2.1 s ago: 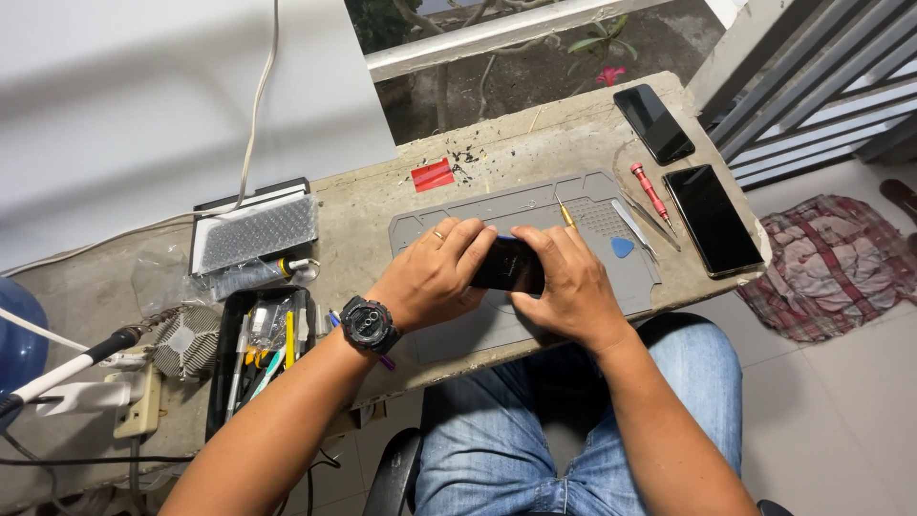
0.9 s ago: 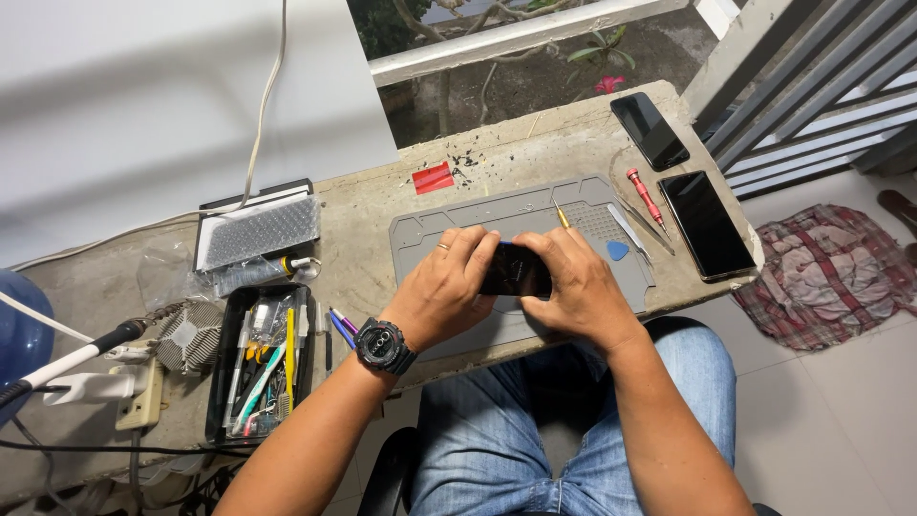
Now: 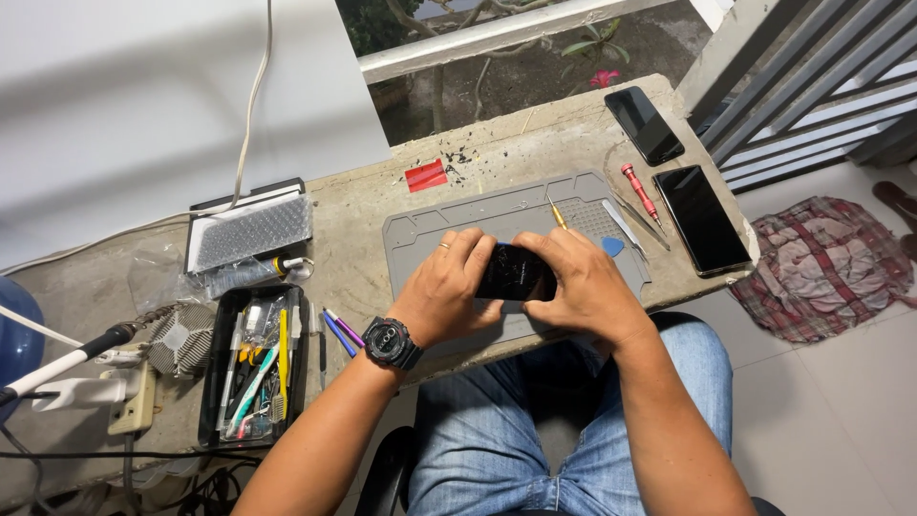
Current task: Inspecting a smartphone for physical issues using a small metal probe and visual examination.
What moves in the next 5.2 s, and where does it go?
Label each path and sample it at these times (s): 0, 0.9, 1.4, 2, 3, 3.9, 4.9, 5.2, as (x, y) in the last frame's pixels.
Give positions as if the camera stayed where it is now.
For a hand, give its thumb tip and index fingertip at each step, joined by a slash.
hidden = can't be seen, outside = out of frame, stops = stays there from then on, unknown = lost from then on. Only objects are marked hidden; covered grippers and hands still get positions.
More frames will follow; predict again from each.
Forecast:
blue OPPO smartphone with cracked screen: (513, 272) (512, 292) (512, 292) (513, 291) (507, 297) (520, 291) (505, 302) (505, 302)
left hand: (498, 298)/(491, 239) (498, 323)/(490, 260) (499, 326)/(490, 262) (498, 326)/(489, 262) (500, 333)/(482, 268) (514, 328)/(494, 261) (497, 339)/(478, 275) (498, 338)/(479, 275)
right hand: (530, 302)/(512, 235) (532, 330)/(507, 257) (534, 329)/(505, 257) (533, 330)/(505, 257) (528, 339)/(495, 258) (539, 331)/(508, 253) (524, 341)/(491, 263) (524, 339)/(489, 263)

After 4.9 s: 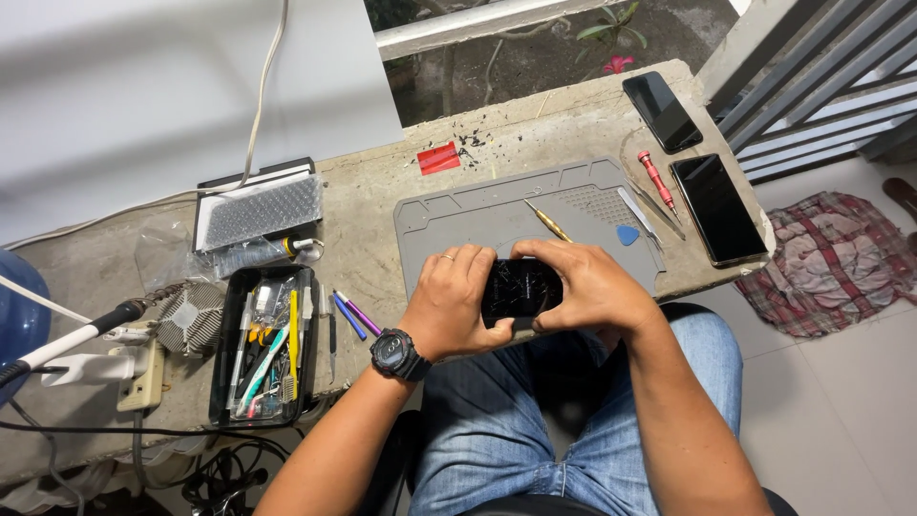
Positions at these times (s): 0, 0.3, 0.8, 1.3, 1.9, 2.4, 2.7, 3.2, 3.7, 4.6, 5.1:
blue OPPO smartphone with cracked screen: (519, 288) (518, 288) (518, 289) (518, 289) (520, 290) (519, 290) (518, 290) (518, 290) (518, 290) (516, 285) (522, 222)
left hand: (509, 325)/(492, 260) (511, 324)/(493, 260) (509, 324)/(493, 262) (511, 325)/(492, 262) (511, 325)/(492, 263) (512, 325)/(491, 263) (510, 325)/(491, 263) (513, 325)/(492, 264) (513, 324)/(493, 264) (502, 319)/(492, 254) (467, 268)/(475, 233)
right hand: (538, 327)/(505, 249) (538, 326)/(504, 248) (538, 325)/(504, 247) (539, 327)/(504, 246) (539, 326)/(504, 246) (539, 327)/(506, 247) (539, 326)/(504, 246) (539, 326)/(504, 246) (538, 325)/(506, 247) (535, 327)/(512, 248) (512, 269)/(538, 205)

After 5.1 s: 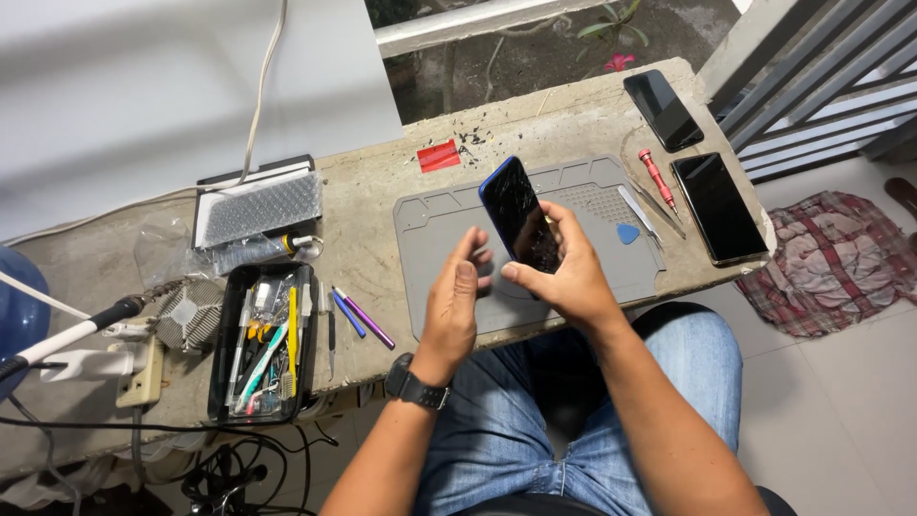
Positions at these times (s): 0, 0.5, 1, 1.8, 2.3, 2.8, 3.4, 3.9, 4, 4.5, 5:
blue OPPO smartphone with cracked screen: (520, 219) (455, 247) (454, 246) (457, 254) (465, 259) stops
left hand: (464, 265)/(473, 230) (424, 246)/(449, 222) (419, 247)/(449, 233) (423, 259)/(475, 254) (432, 263)/(482, 261) (441, 269)/(491, 264) (444, 268)/(493, 263) (441, 263)/(490, 264) stops
right hand: (510, 267)/(537, 202) (471, 319)/(477, 223) (484, 311)/(483, 227) (509, 268)/(491, 236) (504, 265)/(486, 250) stops

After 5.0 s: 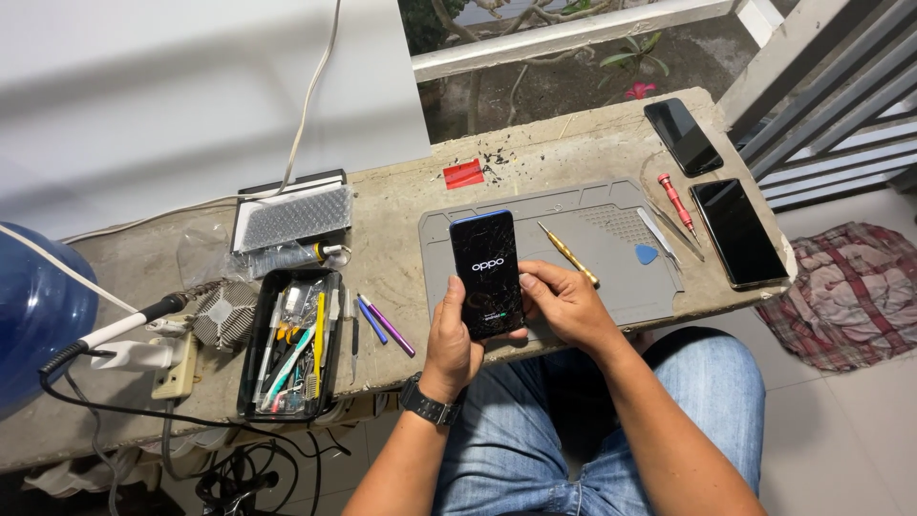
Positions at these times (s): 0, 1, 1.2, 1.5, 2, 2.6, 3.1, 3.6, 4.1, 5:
blue OPPO smartphone with cracked screen: (489, 274) (487, 276) (488, 276) (488, 275) (486, 276) (488, 278) (507, 263) (503, 255) stops
left hand: (457, 273)/(504, 277) (457, 278)/(501, 274) (457, 277)/(499, 272) (457, 278)/(500, 275) (457, 278)/(498, 273) (457, 279)/(498, 277) (479, 269)/(505, 277) (478, 268)/(488, 256) (475, 275)/(482, 258) (472, 278)/(480, 258)
right hand: (522, 278)/(505, 272) (522, 277)/(506, 272) (521, 277)/(505, 271) (521, 277)/(504, 271) (521, 277)/(505, 271) (522, 278)/(506, 275) (543, 264)/(528, 263) (538, 258)/(524, 255) stops

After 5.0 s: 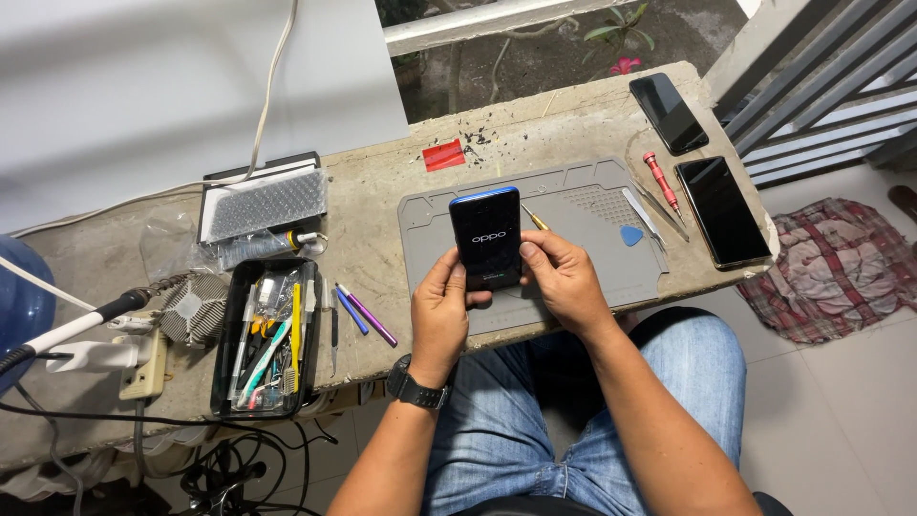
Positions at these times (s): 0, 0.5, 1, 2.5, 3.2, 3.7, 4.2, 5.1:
right hand: (524, 243)/(511, 240) (524, 243)/(510, 241) (524, 244)/(510, 240) (523, 243)/(509, 239) (523, 244)/(509, 241) (524, 244)/(510, 240) (560, 233)/(551, 241) (536, 264)/(538, 240)

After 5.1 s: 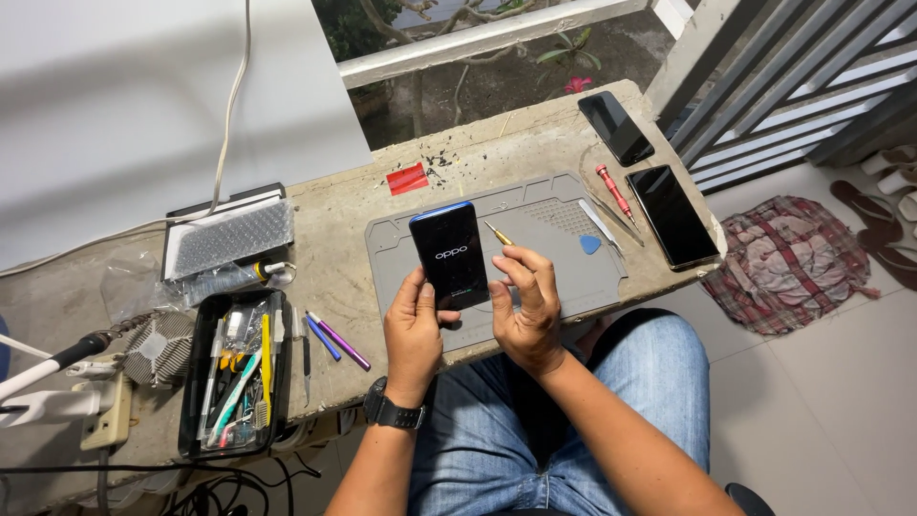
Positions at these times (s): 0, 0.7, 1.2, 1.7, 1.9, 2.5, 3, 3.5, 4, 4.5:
right hand: (495, 279)/(494, 256) (488, 283)/(483, 256) (490, 284)/(475, 261) (488, 285)/(472, 263) (487, 285)/(471, 263) (487, 283)/(475, 258) (481, 286)/(469, 266) stops

